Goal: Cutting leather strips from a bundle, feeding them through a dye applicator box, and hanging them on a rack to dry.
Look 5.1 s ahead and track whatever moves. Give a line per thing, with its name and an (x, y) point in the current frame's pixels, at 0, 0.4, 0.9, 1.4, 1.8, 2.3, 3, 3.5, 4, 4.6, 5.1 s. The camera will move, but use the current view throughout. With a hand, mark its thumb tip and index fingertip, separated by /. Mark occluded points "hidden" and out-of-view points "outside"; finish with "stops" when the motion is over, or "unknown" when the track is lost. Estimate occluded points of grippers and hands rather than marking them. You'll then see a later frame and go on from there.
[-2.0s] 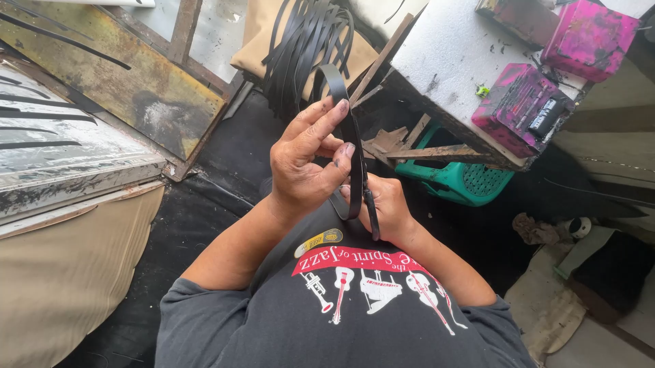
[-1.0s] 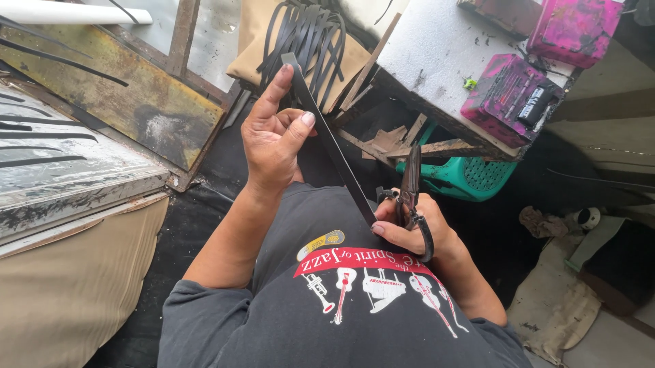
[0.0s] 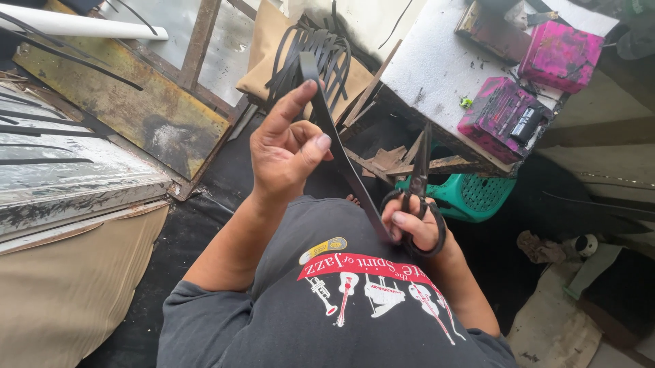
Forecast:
large black scissors: (418, 192) (368, 191) (370, 204) (369, 201) (369, 199) (367, 196) (367, 198) (364, 194) (365, 197) (381, 169) (409, 177)
black leather strip: (338, 148) (343, 140) (348, 142) (348, 143) (349, 140) (343, 133) (347, 138) (340, 140) (343, 134) (333, 136) (323, 131)
left hand: (327, 137)/(309, 85) (336, 149)/(323, 103) (345, 154)/(337, 116) (344, 154)/(338, 117) (345, 151)/(338, 113) (340, 144)/(331, 104) (341, 152)/(337, 108) (329, 137)/(329, 111) (342, 148)/(333, 107) (322, 132)/(309, 90) (302, 122)/(288, 88)
right hand: (392, 216)/(382, 221) (346, 201)/(351, 197) (342, 198)/(353, 204) (345, 193)/(355, 208) (346, 190)/(353, 207) (342, 193)/(358, 206) (341, 190)/(354, 206) (338, 191)/(354, 208) (340, 190)/(349, 202) (357, 189)/(340, 195) (367, 207)/(369, 190)

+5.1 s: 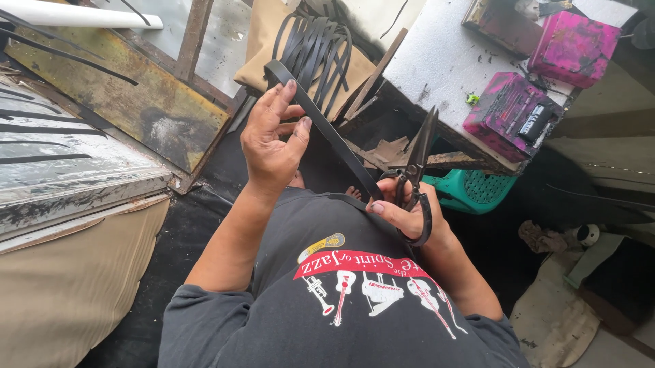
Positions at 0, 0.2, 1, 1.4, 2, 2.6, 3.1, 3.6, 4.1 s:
large black scissors: (414, 176) (417, 177) (380, 187) (394, 164) (392, 191) (419, 197) (423, 200) (442, 195) (454, 195)
black leather strip: (325, 129) (322, 128) (334, 169) (321, 175) (279, 144) (267, 133) (262, 144) (271, 150) (295, 158)
left hand: (304, 120)/(288, 85) (303, 118)/(287, 91) (316, 147)/(322, 133) (325, 168)/(334, 158) (241, 122)/(270, 118) (209, 102)/(228, 102) (200, 117)/(213, 117) (205, 125)/(213, 131) (218, 129)/(219, 134)
right hand: (371, 207)/(372, 189) (371, 207)/(374, 190) (353, 207)/(356, 196) (354, 181)/(355, 165) (373, 216)/(374, 209) (396, 221)/(401, 215) (403, 216)/(405, 209) (421, 214)/(423, 209) (433, 215)/(436, 208)

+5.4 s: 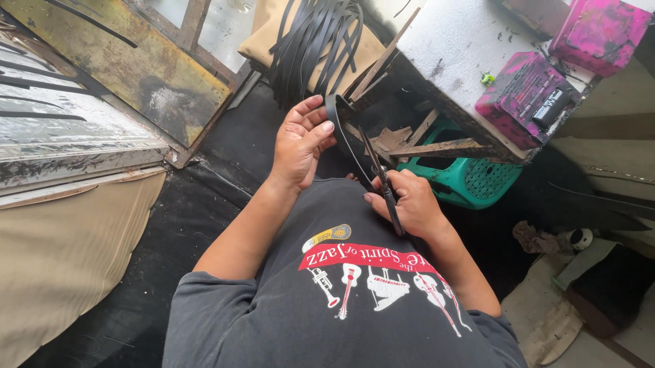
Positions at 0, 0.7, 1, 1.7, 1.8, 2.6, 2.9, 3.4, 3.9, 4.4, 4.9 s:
large black scissors: (382, 181) (448, 205) (443, 206) (465, 183) (465, 182) (447, 204) (442, 208) (425, 204) (422, 144) (452, 38) (454, 47)
black leather strip: (341, 133) (329, 130) (334, 123) (303, 148) (304, 152) (287, 73) outside outside outside outside outside
left hand: (329, 124)/(319, 99) (256, 73)/(232, 42) (255, 78)/(226, 52) (237, 129)/(213, 89) (241, 135)/(215, 93) (278, 53)/(267, 19) (333, 11)/outside outside outside outside outside
right hand: (369, 196)/(375, 188) (426, 230)/(431, 217) (424, 220)/(435, 217) (435, 198)/(447, 199) (436, 199)/(447, 200) (443, 222)/(447, 218) (441, 226)/(444, 223) (417, 215)/(420, 217) (392, 134)/(421, 118) (436, 31)/(465, 30) (321, 55)/(319, 62)

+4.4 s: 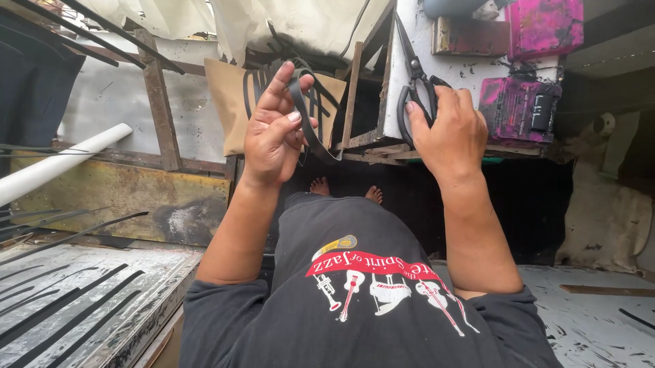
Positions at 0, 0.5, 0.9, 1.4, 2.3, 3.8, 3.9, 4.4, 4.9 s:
black leather strip: (304, 114) (281, 131) (305, 140) (316, 152) (317, 161) (339, 79) (344, 70) (339, 67) (339, 67)
left hand: (298, 113)/(290, 68) (248, 111)/(223, 76) (256, 114)/(237, 91) (242, 117)/(223, 96) (223, 130)/(196, 103) (353, 91)/(357, 73) (353, 84)/(357, 66) (302, 108)/(297, 98) (280, 132)/(273, 121)
right hand: (413, 107)/(436, 92) (332, 178)/(331, 181) (374, 197)/(374, 197) (405, 220)/(408, 206) (423, 233)/(422, 228) (412, 221)/(415, 217) (417, 238)/(418, 230) (426, 257)/(423, 254) (422, 269)/(425, 266)

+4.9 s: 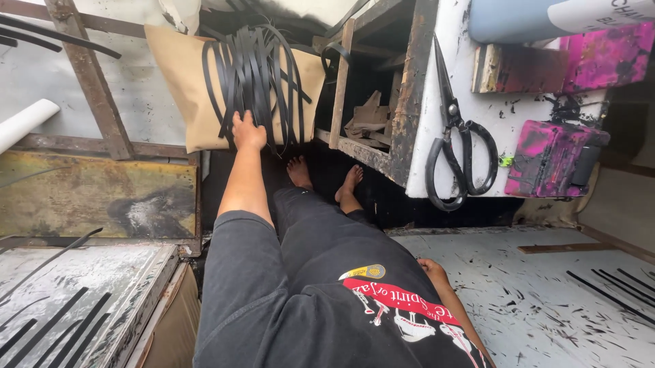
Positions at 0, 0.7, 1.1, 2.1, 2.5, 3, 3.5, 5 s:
black leather strip: hidden (294, 191) (363, 239) (431, 247) (439, 266) (548, 313) (529, 287) (581, 228)
left hand: (259, 127)/(249, 113) (286, 187)/(285, 184) (325, 228)/(328, 219) (372, 315)/(377, 287) (456, 319)/(460, 296) (539, 320)/(534, 313) (496, 341)/(497, 334) (580, 287)/(573, 288)
right hand: (412, 266)/(414, 261) (371, 231)/(362, 211) (420, 253)/(416, 260) (511, 228)/(523, 235) (502, 224)/(504, 229) (564, 315)/(559, 305) (624, 252)/(618, 248) (614, 184)/(626, 199)

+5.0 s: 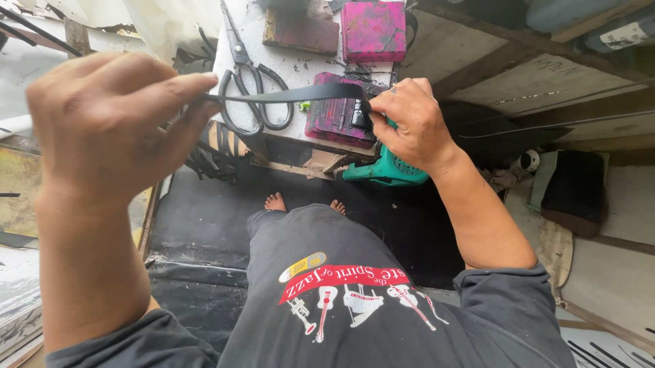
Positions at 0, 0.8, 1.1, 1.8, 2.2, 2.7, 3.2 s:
black leather strip: (287, 95) (280, 86) (234, 103) (242, 107) (249, 104) (379, 123) (405, 133)
left hand: (217, 88)/(210, 88) (263, 111)/(255, 84) (341, 105)/(346, 111) (345, 103)/(347, 115) (343, 103)/(347, 116) (349, 106)/(348, 116) (349, 107)/(346, 119)
right hand: (377, 108)/(375, 112) (376, 109)/(364, 111) (374, 110)/(361, 114) (395, 113)/(387, 120) (426, 122)/(417, 128) (486, 143)/(478, 147) (535, 172)/(528, 172)

